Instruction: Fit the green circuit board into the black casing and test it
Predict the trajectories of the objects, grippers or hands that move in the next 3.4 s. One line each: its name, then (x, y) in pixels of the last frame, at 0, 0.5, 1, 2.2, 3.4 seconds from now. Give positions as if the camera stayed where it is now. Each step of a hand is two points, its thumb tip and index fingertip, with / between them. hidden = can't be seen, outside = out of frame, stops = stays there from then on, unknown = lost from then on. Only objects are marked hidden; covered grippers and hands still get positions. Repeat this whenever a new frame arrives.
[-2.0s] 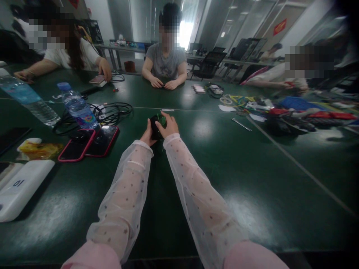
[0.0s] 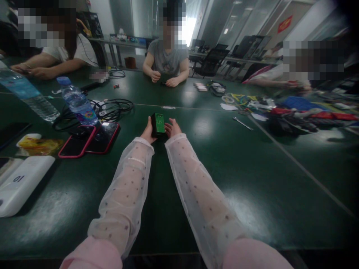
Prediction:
green circuit board: (160, 123) (150, 121) (155, 122) (158, 123) (160, 124)

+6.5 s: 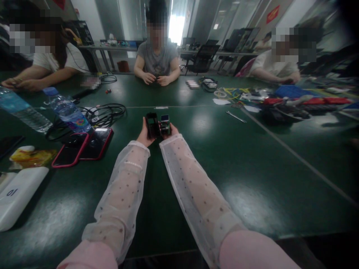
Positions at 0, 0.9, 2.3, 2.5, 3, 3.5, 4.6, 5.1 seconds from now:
green circuit board: (165, 125) (165, 125) (165, 125) (164, 124) (167, 120) (155, 121) (149, 123) (149, 123)
left hand: (144, 116)/(159, 120) (146, 117)/(160, 121) (145, 117)/(159, 122) (143, 117)/(158, 121) (142, 118)/(157, 122) (143, 118)/(159, 120) (142, 120)/(151, 121) (141, 119)/(152, 120)
right hand: (168, 122)/(161, 120) (169, 122)/(159, 120) (169, 122)/(159, 121) (168, 122)/(158, 121) (172, 116)/(168, 115) (157, 115)/(160, 111) (171, 122)/(167, 121) (170, 122)/(166, 121)

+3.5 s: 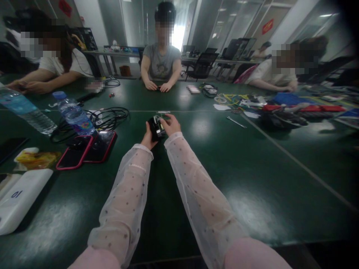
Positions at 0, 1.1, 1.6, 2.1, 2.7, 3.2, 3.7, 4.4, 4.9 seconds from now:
black plastic casing: (154, 130) (153, 130) (153, 130) (152, 130) (154, 130) (155, 131) (157, 130) (163, 127) (165, 126)
left hand: (147, 122)/(162, 124) (146, 124)/(155, 125) (145, 123)/(156, 124) (145, 123)/(156, 125) (147, 123)/(158, 125) (148, 122)/(159, 126) (152, 123)/(160, 125) (168, 127)/(162, 128) (170, 127)/(160, 121)
right hand: (161, 120)/(164, 115) (174, 127)/(170, 125) (173, 126)/(169, 125) (173, 127)/(170, 125) (169, 127)/(166, 124) (169, 127)/(166, 124) (167, 125)/(164, 121) (170, 124)/(161, 124) (172, 125)/(163, 124)

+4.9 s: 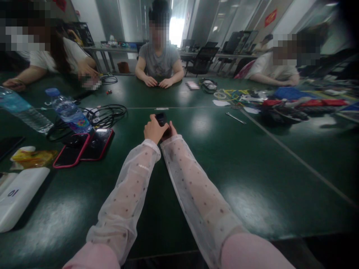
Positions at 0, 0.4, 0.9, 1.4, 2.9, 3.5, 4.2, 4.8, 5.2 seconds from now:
black plastic casing: (162, 123) (157, 116) (148, 126) stops
green circuit board: hidden (165, 123) (166, 124) (166, 124) (164, 120) (154, 121) (149, 125) stops
left hand: (167, 124)/(157, 118) (157, 115)/(151, 112) (141, 119)/(155, 123) stops
right hand: (170, 121)/(161, 121) (169, 124)/(163, 121) (169, 124)/(161, 120) (169, 123)/(160, 121) (167, 115)/(169, 111) (151, 123)/(153, 114) (169, 124)/(166, 122) stops

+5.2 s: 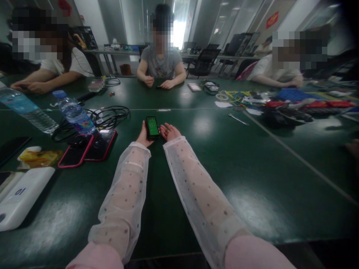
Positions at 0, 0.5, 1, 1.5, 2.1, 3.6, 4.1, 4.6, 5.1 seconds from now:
black plastic casing: (152, 128) (152, 128) (153, 128) (153, 128) (152, 129) (165, 126) (163, 120) (152, 127) (153, 128)
green circuit board: (153, 126) (153, 127) (153, 127) (154, 127) (155, 126) hidden hidden (168, 126) (167, 126)
left hand: (144, 121)/(157, 124) (145, 121)/(157, 124) (145, 121)/(158, 124) (145, 121)/(158, 125) (145, 120)/(159, 125) (171, 127)/(164, 126) (165, 117)/(160, 116) (145, 121)/(158, 122) (145, 123)/(160, 124)
right hand: (170, 125)/(167, 124) (169, 125)/(166, 124) (169, 125)/(167, 124) (169, 125)/(166, 123) (157, 135)/(159, 119) (171, 121)/(161, 124) (170, 124)/(164, 123) (172, 124)/(163, 122) (172, 122)/(166, 121)

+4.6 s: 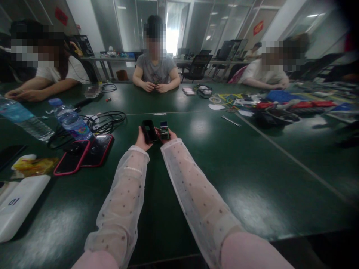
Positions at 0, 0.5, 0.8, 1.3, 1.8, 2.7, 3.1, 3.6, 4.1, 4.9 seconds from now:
black plastic casing: (149, 131) (150, 132) (151, 133) (149, 133) (149, 133) (150, 133) (150, 133) (150, 133) (151, 133) (161, 128)
green circuit board: (164, 130) (164, 130) (166, 126) (156, 125) (154, 127) (151, 131) (151, 132) (152, 131) (155, 131) hidden
left hand: (141, 125)/(154, 126) (142, 128)/(156, 128) (141, 128)/(155, 128) (143, 126)/(155, 127) (145, 125)/(156, 128) (142, 126)/(154, 128) (142, 126)/(155, 128) (142, 126)/(155, 128) (145, 126)/(155, 127) (169, 130)/(162, 128)
right hand: (168, 128)/(159, 126) (168, 126)/(162, 125) (168, 119)/(169, 117) (152, 126)/(156, 119) (149, 127)/(155, 121) (171, 128)/(166, 127) (170, 128)/(165, 128) (169, 128)/(165, 128) (164, 128)/(161, 125) (167, 127)/(162, 127)

